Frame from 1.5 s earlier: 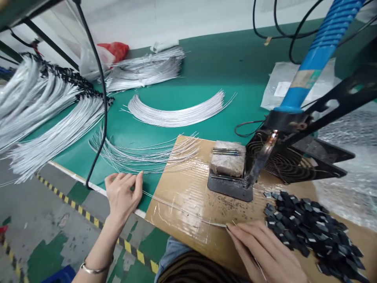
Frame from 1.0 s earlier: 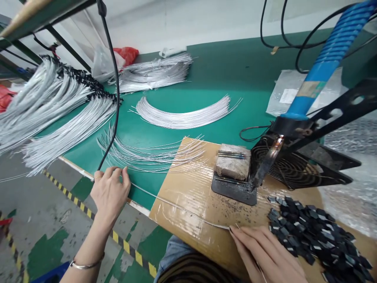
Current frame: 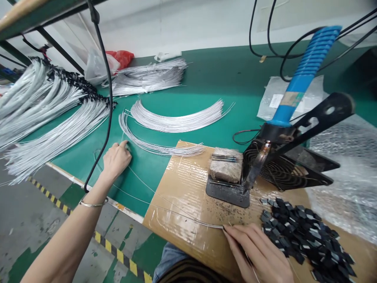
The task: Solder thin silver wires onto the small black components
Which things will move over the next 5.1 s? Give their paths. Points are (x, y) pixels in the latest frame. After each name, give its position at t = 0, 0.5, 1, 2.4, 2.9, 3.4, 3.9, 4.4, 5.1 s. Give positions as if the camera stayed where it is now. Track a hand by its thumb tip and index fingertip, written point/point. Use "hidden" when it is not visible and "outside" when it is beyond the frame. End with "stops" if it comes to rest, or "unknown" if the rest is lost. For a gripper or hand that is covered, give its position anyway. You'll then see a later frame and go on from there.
pair of thin silver wires: hidden hidden hidden (156, 165) (156, 169) (171, 169) stops
thin solder wire: (250, 263) (250, 259) (265, 263) (252, 251) (248, 247) (257, 249) (307, 268) (315, 265) (310, 266)
left hand: (131, 151)/(126, 145) (136, 154)/(133, 148) (180, 153)/(179, 155) (183, 204)/(178, 211) (187, 208)/(182, 215) (217, 222)/(216, 232) (222, 216)/(218, 224) (225, 217)/(224, 224) (225, 211)/(221, 215)
right hand: (233, 234)/(226, 230) (233, 230)/(225, 227) (241, 241)/(236, 226) (214, 232)/(220, 241) (216, 233)/(222, 241) (228, 230)/(229, 236) (274, 216)/(275, 218) (276, 216)/(274, 217) (266, 219)/(262, 219)

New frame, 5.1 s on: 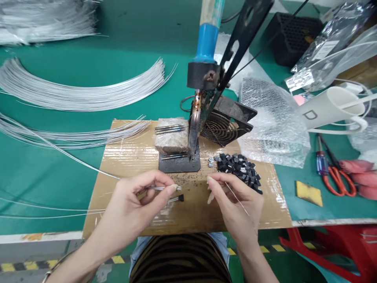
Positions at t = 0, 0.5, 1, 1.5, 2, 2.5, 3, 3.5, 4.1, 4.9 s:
pair of thin silver wires: (88, 166) (91, 167) (97, 165) (97, 164) (98, 164) (99, 161) (101, 155) (102, 151) (102, 147) (102, 147)
small black component: (209, 182) (195, 185) (188, 187) (188, 187) (190, 185) (190, 176) (191, 169) (191, 162) stops
thin solder wire: (239, 201) (228, 203) (223, 203) (223, 203) (225, 204) (211, 185) (214, 191) (214, 186) stops
left hand: (174, 188)/(172, 192) (175, 186)/(175, 187) (182, 187)/(181, 194) (181, 188)/(181, 194) (185, 184)/(182, 191) (184, 176)/(182, 182) (186, 169)/(185, 175) (185, 164)/(184, 167) (185, 161)/(185, 164) (184, 161)/(184, 164)
right hand: (210, 179)/(208, 179) (197, 181)/(193, 182) (190, 183)/(186, 184) (190, 184)/(186, 183) (205, 182)/(194, 172) (222, 182)/(220, 198) (203, 180)/(208, 190) (203, 176)/(208, 185) (205, 172)/(208, 181) (205, 173)/(209, 183)

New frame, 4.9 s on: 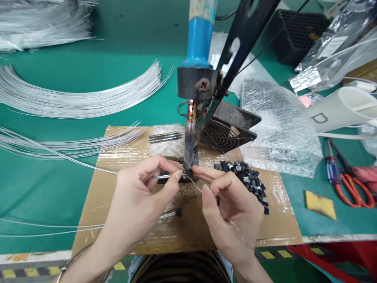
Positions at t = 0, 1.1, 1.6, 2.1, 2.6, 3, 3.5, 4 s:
pair of thin silver wires: (85, 164) (85, 164) (82, 163) (81, 164) (80, 164) (79, 163) stops

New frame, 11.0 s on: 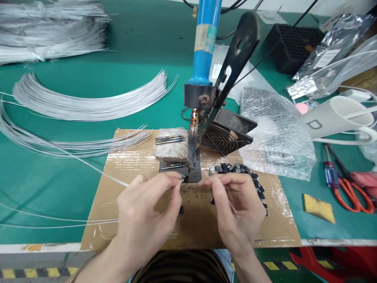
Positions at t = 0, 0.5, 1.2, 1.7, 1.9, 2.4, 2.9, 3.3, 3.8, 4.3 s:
pair of thin silver wires: (94, 167) (78, 203) (81, 208) stops
small black component: (186, 178) (177, 189) (184, 201) stops
pair of thin silver wires: hidden hidden hidden (23, 152) (26, 162) (70, 166) (80, 178) (77, 181) (84, 184) (83, 183)
thin solder wire: (230, 203) (258, 199) (257, 201) (256, 202) (254, 203) (231, 222) (198, 226) (195, 221) (201, 218) (239, 205)
left hand: (174, 187)/(181, 188) (164, 200)/(171, 200) (123, 147)/(124, 148) (103, 150)/(105, 150) (110, 157)/(111, 156) (126, 199)/(120, 208) (141, 200)/(136, 208) (140, 204)/(134, 216) (168, 218)/(174, 216) (176, 205)/(174, 213)
right hand: (217, 181)/(217, 185) (275, 197)/(255, 198) (270, 196)/(245, 196) (266, 195)/(243, 198) (263, 197)/(242, 200) (212, 205)/(207, 217) (157, 218)/(164, 220) (165, 211)/(170, 222) (174, 208)/(178, 222) (212, 175)/(216, 176)

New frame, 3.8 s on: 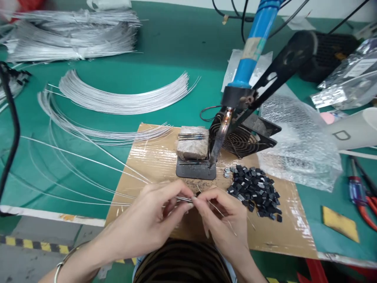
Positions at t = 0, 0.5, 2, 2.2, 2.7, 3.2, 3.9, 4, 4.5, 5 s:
pair of thin silver wires: (118, 166) (119, 164) (134, 167) (135, 167) (136, 166) (135, 165) (136, 163) (136, 163) (138, 159) (138, 156)
small black component: hidden hidden (210, 189) (209, 189) (209, 190) (210, 189) (211, 181) (211, 180) (212, 174) (211, 169)
thin solder wire: (218, 210) (253, 205) (245, 212) (244, 212) (244, 212) (244, 211) (228, 193) (230, 196) (237, 199) (238, 196)
left hand: (186, 206)/(191, 205) (194, 195)/(191, 204) (203, 187)/(201, 197) (204, 186)/(202, 197) (206, 187)/(205, 196) (207, 187)/(205, 197) (205, 181)/(203, 187) (205, 179)/(204, 185) (206, 174)/(204, 179) (205, 169)/(204, 174)
right hand: (193, 198)/(194, 212) (227, 173)/(230, 175) (213, 186)/(212, 188) (211, 185)/(209, 188) (211, 186)/(209, 188) (213, 185)/(210, 187) (238, 189)/(234, 206) (236, 190)/(232, 206) (223, 186)/(229, 197) (223, 180)/(229, 192)

